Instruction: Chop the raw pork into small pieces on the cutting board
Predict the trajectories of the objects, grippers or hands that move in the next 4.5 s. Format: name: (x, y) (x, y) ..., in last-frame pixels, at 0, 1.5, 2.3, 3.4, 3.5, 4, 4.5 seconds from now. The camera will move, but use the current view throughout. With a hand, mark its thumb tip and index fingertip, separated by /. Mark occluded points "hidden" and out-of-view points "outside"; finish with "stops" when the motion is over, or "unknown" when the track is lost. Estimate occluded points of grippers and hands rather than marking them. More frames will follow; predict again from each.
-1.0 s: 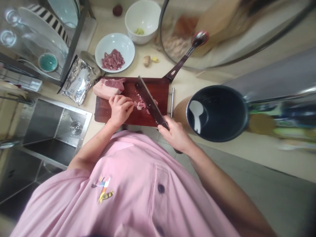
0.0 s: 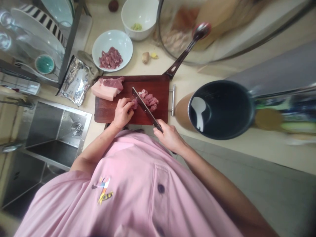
cleaver with dark handle: (146, 108) (143, 118) (143, 119) (142, 111) (143, 111) (141, 118) (134, 111)
small chunk of raw pork: (133, 104) (132, 112) (132, 113) (132, 111) (132, 110) (131, 114) (130, 113)
left hand: (131, 108)/(133, 105) (134, 110)/(133, 110) (134, 110)/(133, 111) (132, 110)/(131, 111) stops
right hand: (156, 128)/(154, 126) (157, 137)/(154, 130) (155, 134)/(153, 130) (155, 131)/(152, 129) (156, 132)/(153, 127) (156, 137)/(153, 132) (151, 131)/(148, 127)

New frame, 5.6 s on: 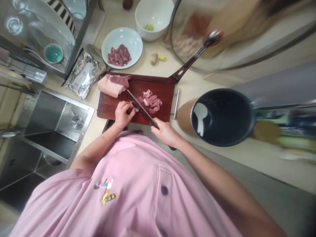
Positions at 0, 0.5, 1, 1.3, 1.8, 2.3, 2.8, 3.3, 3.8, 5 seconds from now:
cleaver with dark handle: (141, 108) (143, 117) (143, 115) (137, 111) (139, 110) (154, 103) (147, 118) (156, 119) (162, 113) (152, 109)
small chunk of raw pork: (133, 109) (132, 111) (132, 111) (131, 111) (131, 110) (114, 105) stops
left hand: (134, 108)/(132, 109) (135, 108)/(131, 110) (133, 108)/(131, 110) (133, 108)/(131, 110) (133, 109)/(132, 109) (126, 107)/(124, 105) (141, 107)/(141, 107) (132, 102)/(137, 103) (137, 106)/(137, 107) (137, 104)/(137, 103)
right hand: (154, 129)/(151, 126) (158, 137)/(154, 132) (152, 130)/(149, 129) (149, 128)/(146, 126) (152, 130)/(149, 128) (162, 125)/(160, 122) (161, 134)/(159, 122) (175, 143)/(169, 135) (172, 138)/(169, 132) (160, 131)/(158, 126)

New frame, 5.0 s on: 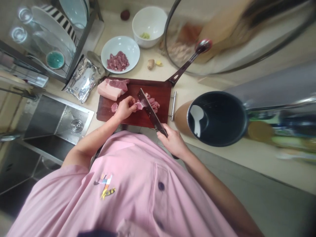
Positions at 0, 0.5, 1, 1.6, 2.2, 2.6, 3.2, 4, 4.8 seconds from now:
cleaver with dark handle: (151, 112) (149, 111) (146, 116) (140, 107) (158, 106) (156, 108) (152, 109) (145, 115) (144, 116)
small chunk of raw pork: (114, 107) (114, 107) (114, 107) (114, 107) (114, 107) (114, 107) (122, 109) (135, 108) (135, 111)
thin slice of raw pork: (139, 105) (140, 106) (136, 109) (136, 109) (135, 109) (146, 104) hidden hidden hidden
left hand: (136, 107)/(135, 106) (137, 109)/(138, 108) (135, 108)/(136, 108) (135, 109)/(136, 109) (136, 111)/(136, 103) (144, 99)/(150, 93) (124, 109)/(126, 103) (136, 110)/(137, 109) (134, 111)/(136, 112)
right hand: (159, 132)/(156, 128) (157, 131)/(155, 125) (157, 137)/(154, 131) (149, 129)/(148, 127) (163, 126)/(162, 126) unknown

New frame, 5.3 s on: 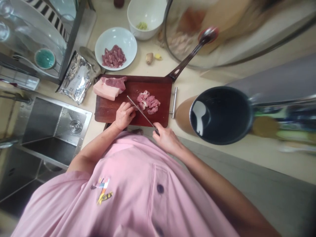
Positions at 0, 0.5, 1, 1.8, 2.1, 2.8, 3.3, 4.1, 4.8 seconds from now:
cleaver with dark handle: (142, 113) (144, 116) (138, 108) (141, 114) (139, 109) (142, 116) (134, 109) (140, 113) (143, 113)
right hand: (156, 133)/(154, 128) (156, 133)/(153, 129) (152, 128)/(150, 125) (153, 132)/(150, 130) (151, 128)/(149, 126) (154, 134)/(151, 130) (150, 129)/(148, 126) (153, 132)/(150, 130) (156, 133)/(153, 129)

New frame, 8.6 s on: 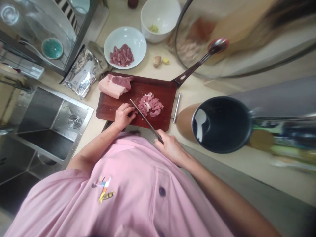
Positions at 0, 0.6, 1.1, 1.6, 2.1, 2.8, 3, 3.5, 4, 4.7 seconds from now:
cleaver with dark handle: (145, 118) (141, 112) (144, 120) (145, 119) (137, 110) (149, 113) (146, 117) (144, 117) (148, 114) (146, 120)
right hand: (155, 138)/(152, 136) (152, 132)/(150, 131) (156, 141)/(153, 136) (154, 138)/(152, 137) (149, 132)/(148, 132) (157, 135)/(155, 133) (157, 137)/(154, 133) (153, 134)/(151, 131) (158, 136)/(155, 133) (154, 136)/(152, 134)

